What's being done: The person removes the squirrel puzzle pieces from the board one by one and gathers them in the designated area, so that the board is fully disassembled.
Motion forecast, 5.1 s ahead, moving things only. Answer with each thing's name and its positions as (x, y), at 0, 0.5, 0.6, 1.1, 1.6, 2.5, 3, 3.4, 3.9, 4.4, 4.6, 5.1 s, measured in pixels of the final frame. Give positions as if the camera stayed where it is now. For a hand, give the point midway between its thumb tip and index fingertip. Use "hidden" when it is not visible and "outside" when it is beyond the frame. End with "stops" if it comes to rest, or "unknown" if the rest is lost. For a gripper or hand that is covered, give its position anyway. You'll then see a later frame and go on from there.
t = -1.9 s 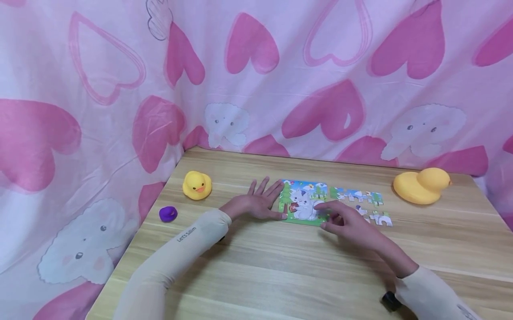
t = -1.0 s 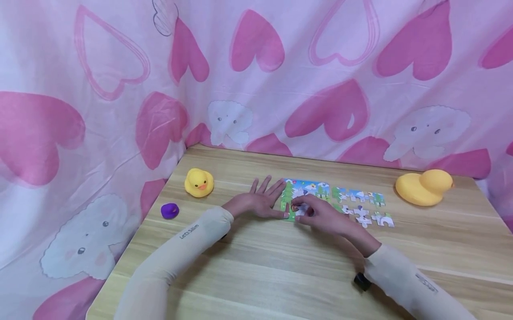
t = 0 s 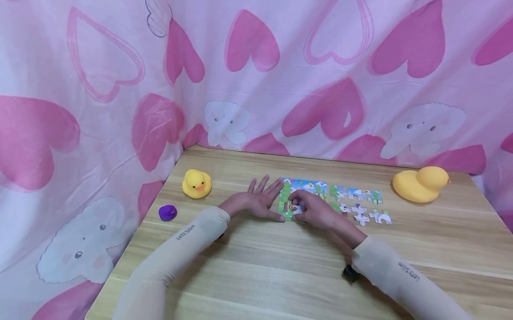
puzzle piece with tree stump and grass: (291, 209) (291, 209) (291, 209) (291, 209) (291, 208) (318, 221) (339, 228) (342, 230) (343, 231) (342, 236) stops
right hand: (292, 210) (291, 210) (291, 210) (291, 210) (292, 211) (321, 223) (341, 230) (343, 233) (344, 233) (329, 220) (318, 214) (306, 211)

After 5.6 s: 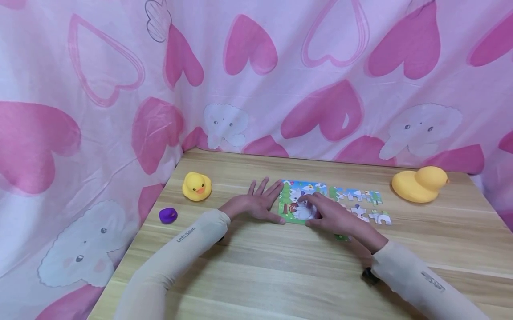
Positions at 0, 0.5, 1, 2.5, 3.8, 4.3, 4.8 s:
puzzle piece with white squirrel body: (303, 212) (303, 213) (304, 212) (320, 213) (366, 235) (364, 238) (364, 238)
right hand: (304, 213) (302, 214) (302, 214) (320, 217) (367, 239) (351, 223) (325, 218)

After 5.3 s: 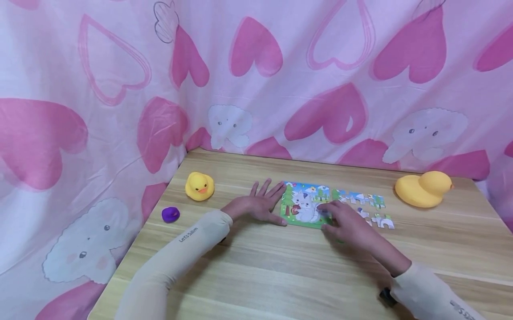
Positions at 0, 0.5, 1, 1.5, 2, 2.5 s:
puzzle piece with squirrel tail and grass: (320, 218) (320, 217) (321, 216) (321, 215) (343, 217) (382, 230)
right hand: (321, 219) (321, 218) (321, 218) (321, 217) (346, 219) (383, 232)

